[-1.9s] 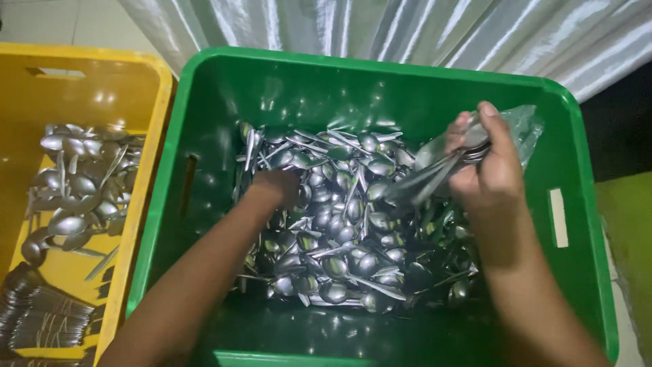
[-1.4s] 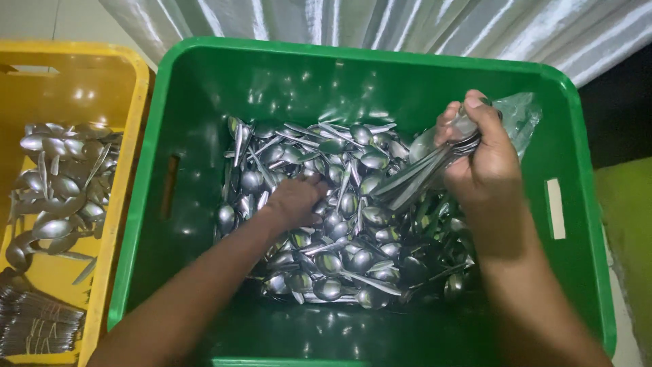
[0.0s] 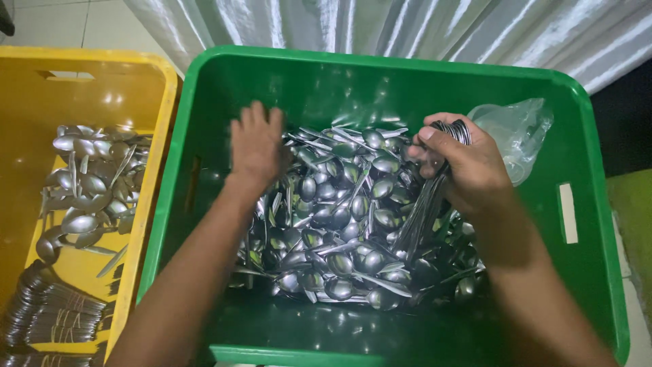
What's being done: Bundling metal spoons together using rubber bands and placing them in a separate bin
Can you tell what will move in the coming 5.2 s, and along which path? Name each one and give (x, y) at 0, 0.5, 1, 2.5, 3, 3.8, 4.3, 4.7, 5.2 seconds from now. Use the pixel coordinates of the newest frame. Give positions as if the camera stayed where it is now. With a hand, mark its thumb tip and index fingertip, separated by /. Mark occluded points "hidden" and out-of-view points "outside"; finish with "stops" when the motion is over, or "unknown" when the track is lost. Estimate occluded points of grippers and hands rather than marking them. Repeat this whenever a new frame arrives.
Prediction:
bundle of metal spoons: (433, 183) (431, 183) (386, 187) (436, 171) (397, 191) (410, 185) (410, 183) (429, 170) (441, 161)
left hand: (286, 154)/(275, 116) (324, 217)/(315, 215) (337, 155)/(351, 166) (321, 218)/(317, 212) (348, 163)/(352, 148) (367, 183)/(378, 192) (364, 182)/(371, 193) (303, 191)/(300, 185) (321, 218)/(301, 194)
right hand: (426, 128)/(430, 118) (418, 132)/(426, 120) (353, 190)/(357, 165) (457, 119)/(470, 100) (372, 171)/(377, 145) (441, 136)/(444, 120) (437, 129)/(439, 116) (453, 117)/(463, 110) (487, 105)/(489, 111)

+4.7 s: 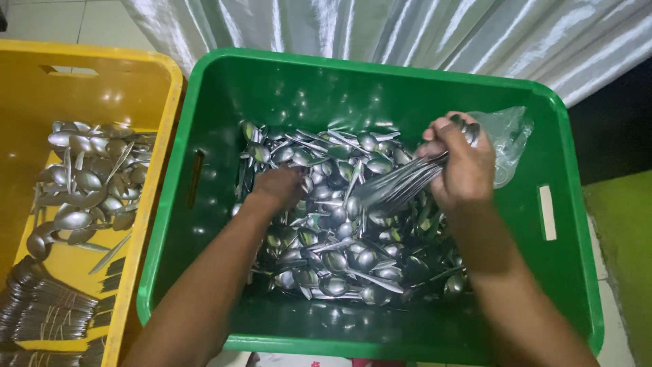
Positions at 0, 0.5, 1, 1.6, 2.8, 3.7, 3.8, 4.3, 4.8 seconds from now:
bundle of metal spoons: (420, 170) (431, 163) (431, 168) (429, 172) (402, 183) (444, 170) (444, 170) (441, 181) (446, 180)
left hand: (297, 191)/(294, 185) (314, 218)/(295, 194) (274, 161)/(277, 161) (317, 208)/(313, 205) (366, 162)/(370, 162) (361, 216)/(365, 212) (356, 218)/(354, 219) (369, 210)/(360, 214) (314, 152)/(296, 160)
right hand: (443, 121)/(452, 115) (474, 111)/(475, 117) (463, 111)/(468, 114) (450, 117)/(454, 116) (407, 143)/(414, 122) (484, 109)/(490, 104) (482, 111)/(484, 106) (472, 111)/(480, 108) (478, 116)/(482, 113)

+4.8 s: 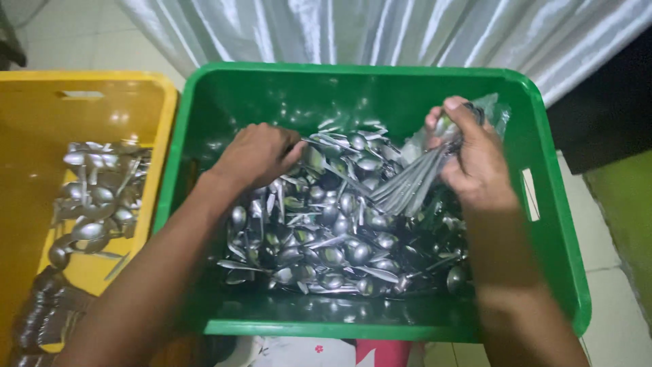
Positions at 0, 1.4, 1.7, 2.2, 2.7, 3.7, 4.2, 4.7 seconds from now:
bundle of metal spoons: (426, 165) (378, 234) (383, 225) (405, 192) (383, 199) (256, 273) (283, 221) (289, 231)
single metal spoon: (334, 171) (327, 239) (331, 232) hidden hidden hidden hidden hidden
left hand: (301, 147)/(287, 157) (319, 177)/(315, 173) (322, 170)/(313, 169) (378, 150)/(368, 148) (366, 271)/(361, 217) (261, 257)/(311, 249) (303, 227)/(304, 203) (303, 235)/(312, 218)
right hand: (448, 103)/(454, 100) (365, 195)/(357, 166) (364, 187)/(365, 157) (424, 145)/(433, 99) (404, 157)/(417, 103) (287, 294)/(282, 300) (307, 263)/(306, 221) (321, 270)/(323, 240)

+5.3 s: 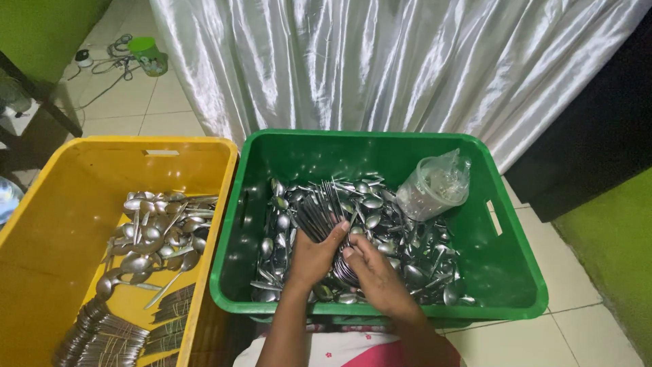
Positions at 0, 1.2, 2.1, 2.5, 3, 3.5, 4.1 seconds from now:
bundle of metal spoons: (330, 229) (332, 231) (325, 240) (333, 247) (337, 240) stops
right hand: (350, 252)/(338, 243) (348, 247)/(340, 254) (341, 264)/(343, 254) (329, 288)/(322, 283) (340, 260)/(332, 267) (349, 258)/(345, 261) (343, 260)/(344, 257)

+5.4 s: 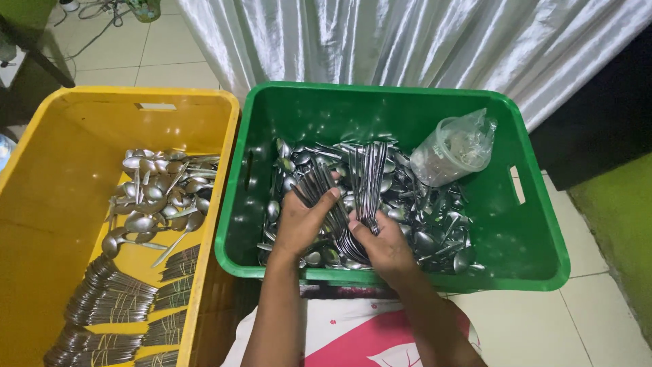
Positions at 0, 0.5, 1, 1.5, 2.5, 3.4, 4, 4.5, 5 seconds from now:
bundle of metal spoons: (348, 204) (350, 206) (344, 207) (352, 201) (352, 203) (349, 204) (356, 198) (344, 217) (331, 222)
left hand: (337, 195)/(335, 179) (342, 200)/(336, 181) (337, 195)/(333, 176) (338, 200)/(338, 183) (337, 191)/(336, 179) (339, 190)/(343, 186) (352, 202)/(351, 201) (352, 199)/(364, 199) (333, 184)/(337, 212)
right hand: (349, 223)/(348, 219) (352, 220)/(350, 217) (354, 220)/(350, 219) (351, 219)/(351, 216) (355, 218)/(351, 220) (340, 231)/(340, 230) (342, 224)/(345, 232) (336, 246)/(338, 255) (339, 261)/(331, 258)

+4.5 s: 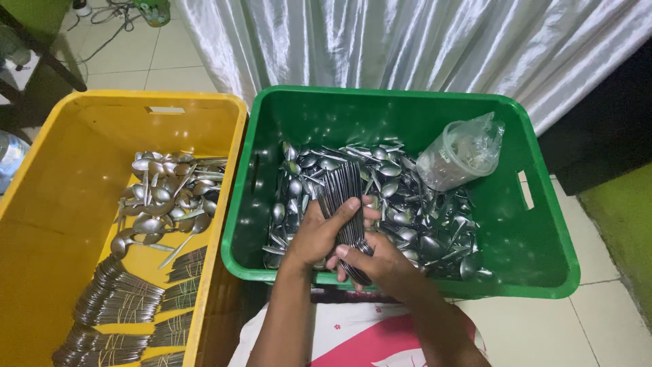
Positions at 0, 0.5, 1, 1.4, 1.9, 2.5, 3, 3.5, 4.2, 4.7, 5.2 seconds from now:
bundle of metal spoons: (348, 219) (335, 224) (335, 219) (341, 219) (355, 211) (400, 226) (394, 236) (420, 207) (423, 206) (392, 188) (388, 188)
left hand: (357, 201)/(368, 202) (338, 187)/(342, 215) (347, 189)/(348, 217) (358, 193)/(357, 235) (376, 211)/(378, 233) (403, 246)/(389, 198) (400, 265)/(388, 280) (417, 258)/(403, 239) (402, 249)/(400, 247) (386, 236)/(386, 228) (381, 237)/(384, 224)
right hand: (340, 248)/(342, 258) (343, 264)/(335, 261) (328, 275)/(330, 264) (336, 273)/(332, 253) (359, 278)/(365, 252) (397, 222)/(383, 209) (388, 227)/(375, 220) (424, 183)/(413, 180) (436, 193)/(410, 179) (499, 175)/(489, 170) (524, 169)/(528, 175)

